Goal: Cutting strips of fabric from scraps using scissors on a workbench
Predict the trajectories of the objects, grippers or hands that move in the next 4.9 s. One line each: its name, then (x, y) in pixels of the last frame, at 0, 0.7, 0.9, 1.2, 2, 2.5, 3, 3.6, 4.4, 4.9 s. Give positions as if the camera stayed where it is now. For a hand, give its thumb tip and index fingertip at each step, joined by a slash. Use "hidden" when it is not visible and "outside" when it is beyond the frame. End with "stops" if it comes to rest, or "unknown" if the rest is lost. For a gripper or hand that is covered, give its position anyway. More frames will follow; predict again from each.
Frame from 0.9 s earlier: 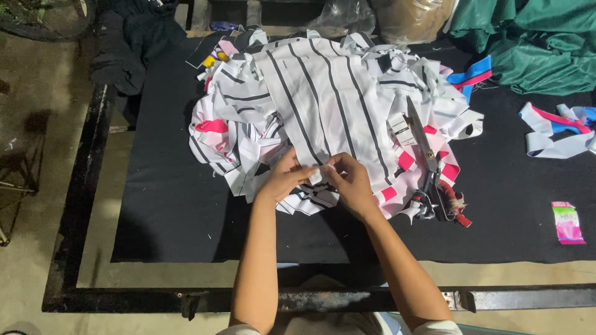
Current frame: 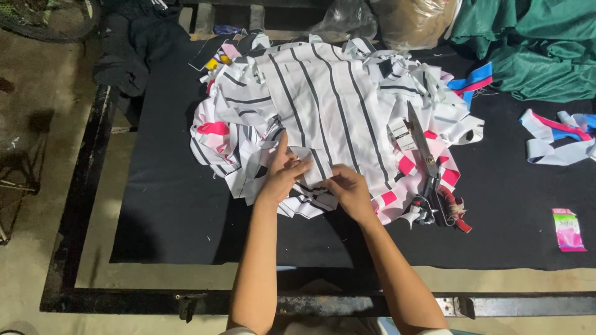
left hand: (308, 166)/(286, 136) (312, 186)/(289, 140) (311, 184)/(288, 139) (313, 184)/(290, 141) (305, 167)/(282, 146) (308, 171)/(286, 136) (305, 163)/(285, 136) (312, 166)/(281, 128) (311, 167)/(283, 136) (307, 161)/(279, 135)
right hand: (323, 183)/(323, 181) (325, 185)/(335, 176) (324, 186)/(332, 173) (325, 186)/(333, 166) (325, 181)/(330, 159) (330, 177)/(331, 154) (317, 174)/(318, 176) (322, 168)/(322, 165) (320, 171)/(319, 164) (345, 169)/(348, 152)

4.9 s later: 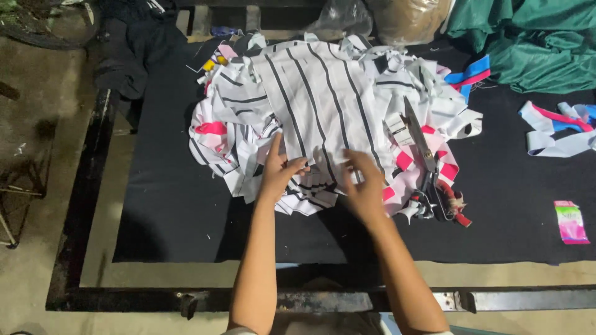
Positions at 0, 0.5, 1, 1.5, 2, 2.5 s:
large scissors with cloth-wrapped handles: (428, 163) (428, 163) (430, 163) (406, 195) (336, 214) (324, 190)
left hand: (303, 159)/(276, 135) (309, 161)/(295, 135) (298, 154)/(294, 138) (298, 152)/(299, 139) (298, 150)/(295, 136) (301, 152)/(290, 130)
right hand: (340, 166)/(344, 150) (422, 207)/(438, 192) (429, 200)/(435, 193) (409, 250)/(409, 236) (373, 271)/(358, 264) (333, 222)/(327, 223)

